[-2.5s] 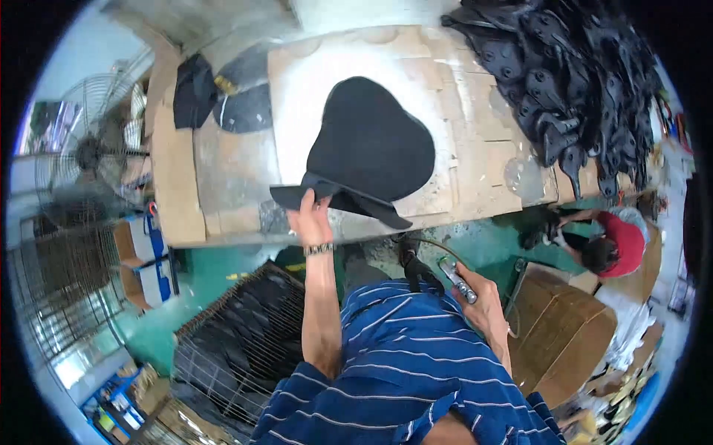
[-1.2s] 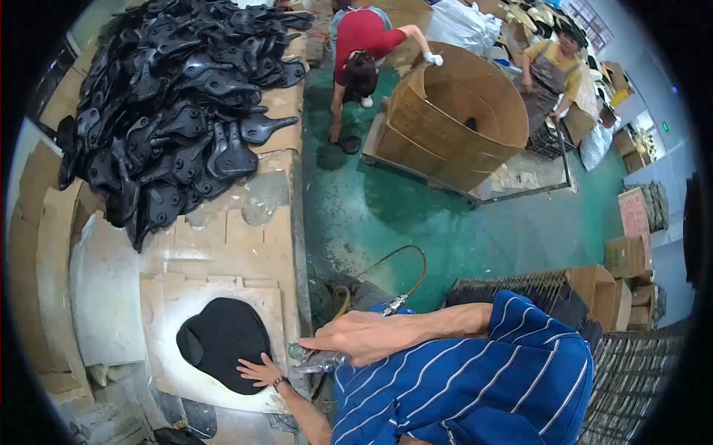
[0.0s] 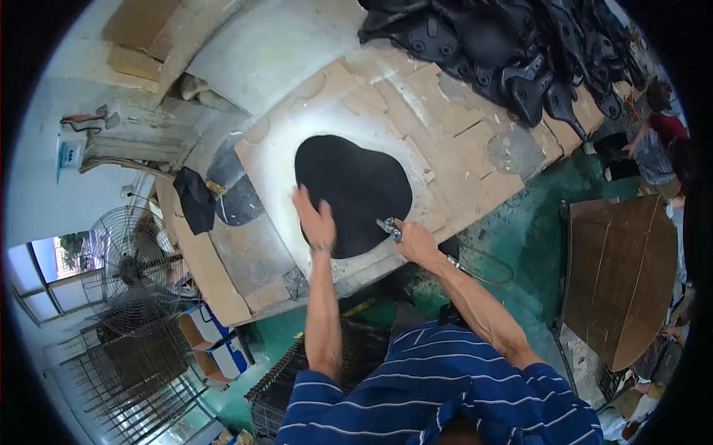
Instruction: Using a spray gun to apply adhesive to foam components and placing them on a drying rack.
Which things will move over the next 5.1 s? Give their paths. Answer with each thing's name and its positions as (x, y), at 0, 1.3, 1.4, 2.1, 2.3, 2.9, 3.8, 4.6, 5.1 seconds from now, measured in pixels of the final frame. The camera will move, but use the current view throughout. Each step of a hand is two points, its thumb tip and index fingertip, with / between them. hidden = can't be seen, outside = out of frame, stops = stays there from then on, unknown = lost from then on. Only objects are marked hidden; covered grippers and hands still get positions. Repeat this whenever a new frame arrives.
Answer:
metal spray gun: (391, 229) (462, 365) (470, 351) (456, 346) (470, 336) (473, 364) (483, 373) (453, 330) (368, 364)
black saddle-shaped foam piece: (352, 195) (306, 260) (306, 260) (306, 260) (306, 260) (306, 260) (334, 222) (181, 349) outside
left hand: (323, 201)/(300, 186) (369, 329)/(362, 328) (385, 343)/(384, 346) (371, 320)/(371, 317) (372, 330)/(375, 330) (366, 313)/(368, 309) (329, 247)/(320, 244) (213, 316)/(202, 302) outside
right hand: (401, 236)/(397, 224) (480, 378)/(455, 350) (479, 360)/(461, 334) (457, 353)/(443, 328) (472, 345)/(465, 317) (488, 375)/(465, 346) (498, 382)/(479, 352) (461, 346)/(442, 319) (382, 373)/(378, 361)

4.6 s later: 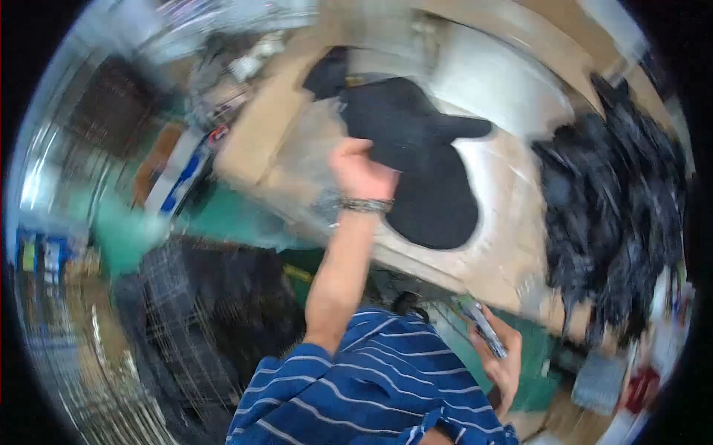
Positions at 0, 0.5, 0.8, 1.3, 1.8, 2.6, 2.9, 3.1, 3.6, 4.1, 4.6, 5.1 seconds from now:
metal spray gun: (482, 325) (424, 297) (389, 300) (388, 302) (417, 318) (496, 323) (494, 335) (488, 341) (498, 304) (496, 331) (489, 356) (486, 365)
black saddle-shaped foam piece: (403, 122) (185, 310) (137, 343) (207, 359) stops
left hand: (368, 141)/(373, 125) (161, 338)/(141, 315) (139, 392)/(126, 385) (236, 376)/(239, 371) (306, 299)/(306, 302) (332, 279)/(333, 278) (324, 294)/(326, 294) (328, 288)/(329, 287) (331, 283)/(334, 280) (332, 281)/(336, 279) (350, 260)/(351, 258) (391, 211)/(388, 203)
right hand: (475, 341)/(483, 312) (424, 312)/(424, 302) (394, 315)/(384, 298) (393, 318)/(377, 294) (420, 333)/(424, 301) (483, 334)/(504, 306) (485, 350)/(504, 319) (481, 354)/(496, 325) (486, 315)/(508, 287) (484, 349)/(507, 310) (477, 373)/(500, 339) (474, 378)/(494, 349)

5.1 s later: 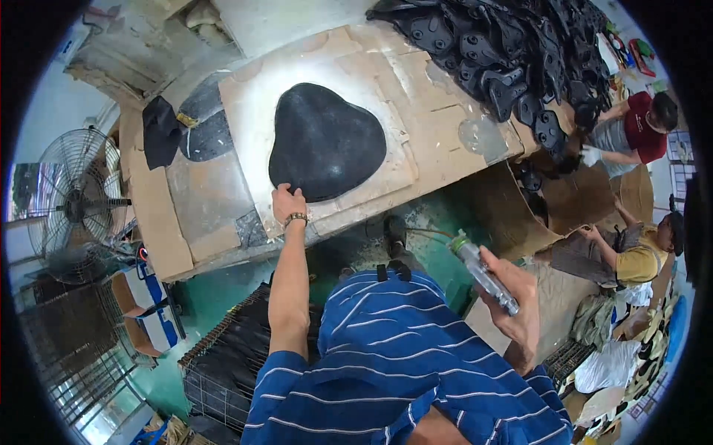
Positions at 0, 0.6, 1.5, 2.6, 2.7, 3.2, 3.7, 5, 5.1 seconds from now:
metal spray gun: (483, 275) (472, 278) (430, 240) (269, 348) (274, 358) (257, 352) (296, 323) (291, 290) (289, 290)
black saddle-shaped foam piece: (325, 145) (329, 142) (152, 189) (223, 397) stops
left hand: (297, 192)/(288, 188) (298, 180)/(294, 180) (130, 266)/(117, 257) (245, 435)/(241, 439) (240, 435)/(236, 441) (196, 264)/(188, 252) (219, 200)/(217, 187) outside outside
right hand: (483, 293)/(479, 254) (468, 294)/(468, 250) (434, 264)/(419, 241) (283, 360)/(261, 341) (286, 365)/(255, 350) (285, 359)/(262, 331) (310, 336)/(317, 313) (302, 302)/(299, 281) (296, 298)/(295, 278)

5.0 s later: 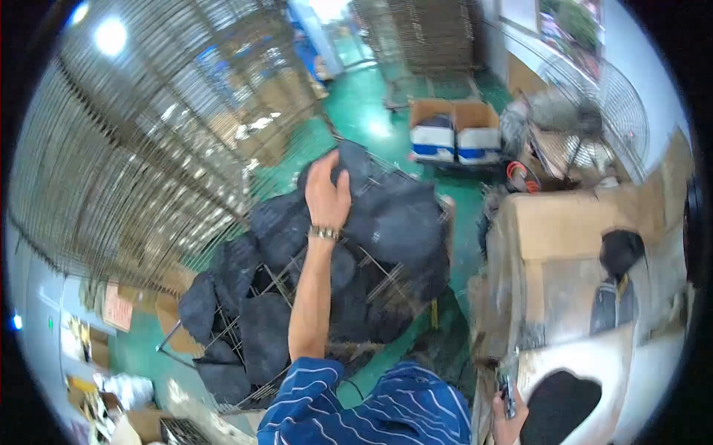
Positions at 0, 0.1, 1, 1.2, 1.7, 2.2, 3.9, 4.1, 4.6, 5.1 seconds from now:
metal spray gun: (507, 389) (503, 381) (470, 322) (473, 345) (492, 418) (496, 436) outside outside outside outside
wire grid rack shelf: (173, 150) (173, 150) (167, 112) (171, 179) (282, 310) (284, 306) (440, 263) stops
left hand: (341, 172)/(333, 154) (307, 144)/(296, 124) (205, 80)/(189, 63) (215, 94)/(203, 82) (386, 280)/(364, 256) (404, 289)/(381, 266) (450, 335)/(451, 336) (434, 335)/(433, 335) (450, 336)/(451, 338) (444, 335)/(445, 339)
right hand: (499, 399)/(508, 394) (499, 389)/(507, 387) (459, 323)/(477, 311) (467, 354)/(478, 335) (482, 426)/(492, 408) (487, 444)/(499, 432) outside outside outside outside

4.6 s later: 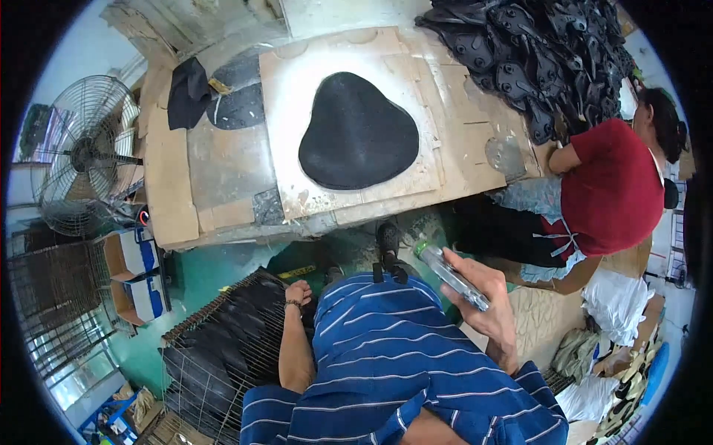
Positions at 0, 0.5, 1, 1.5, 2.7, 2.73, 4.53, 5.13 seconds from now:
metal spray gun: (451, 276) (479, 242) (480, 268) (491, 278) (499, 264) (500, 261) (279, 340) (343, 320)
black saddle-shaped foam piece: (355, 136) (355, 136) (355, 136) (355, 136) (359, 132) (367, 133) (181, 414) (181, 427)
left hand: (305, 283)/(307, 281) (306, 290)/(309, 287) (304, 279)/(308, 275) (309, 263)/(309, 258) (312, 157)/(311, 156) (315, 150)/(313, 150) (217, 434)/(216, 437) (211, 424)/(211, 425)
right hand: (447, 289)/(446, 250) (474, 258)/(483, 223) (475, 281)/(481, 243) (491, 296)/(494, 250) (490, 278)/(502, 240) (491, 277)/(501, 240) (291, 353)/(271, 331) (350, 333)/(327, 307)

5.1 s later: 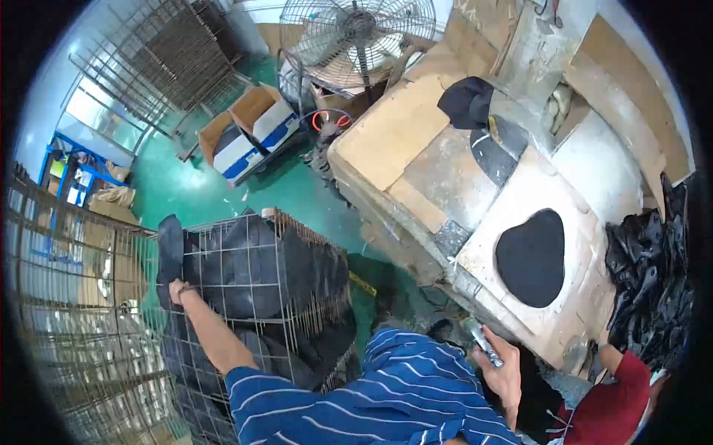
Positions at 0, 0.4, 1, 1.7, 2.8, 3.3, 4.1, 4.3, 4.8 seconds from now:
metal spray gun: (485, 344) (502, 348) (549, 370) (549, 387) (554, 370) (555, 380) (544, 393) (543, 389) (544, 375)
black saddle-shaped foam piece: (533, 258) (533, 258) (533, 258) (533, 258) (533, 258) (533, 258) (540, 262) (533, 256) (601, 217)
left hand: (189, 281)/(186, 281) (204, 231)/(202, 229) (388, 261)/(387, 255) (374, 297)/(378, 297) (383, 292)/(386, 294) (401, 289)/(402, 287) (491, 247)/(492, 240) (488, 237)/(485, 232) (567, 186)/(573, 177)
right hand: (479, 354)/(484, 328) (495, 358)/(511, 338) (540, 379)/(561, 360) (538, 393)/(558, 377) (545, 378)/(566, 357) (540, 393)/(563, 371) (534, 397)/(556, 382) (533, 391)/(554, 377) (533, 384)/(551, 367)

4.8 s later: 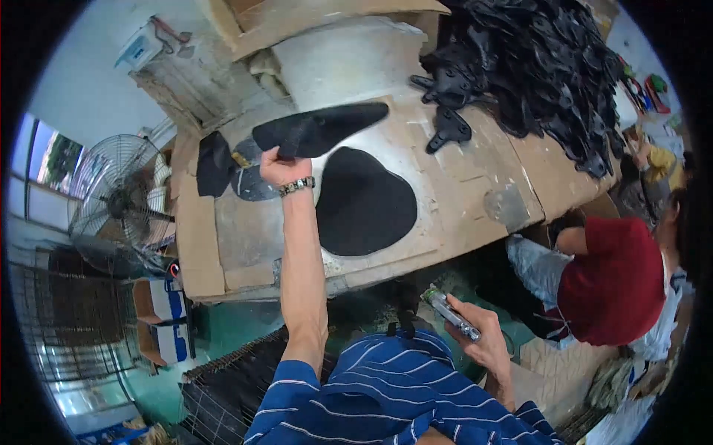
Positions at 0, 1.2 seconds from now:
metal spray gun: (451, 313) (312, 383)
black saddle-shaped foam piece: (317, 128) outside
left hand: (272, 151)/(271, 137) outside
right hand: (448, 331)/(449, 299) (325, 394)/(320, 375)

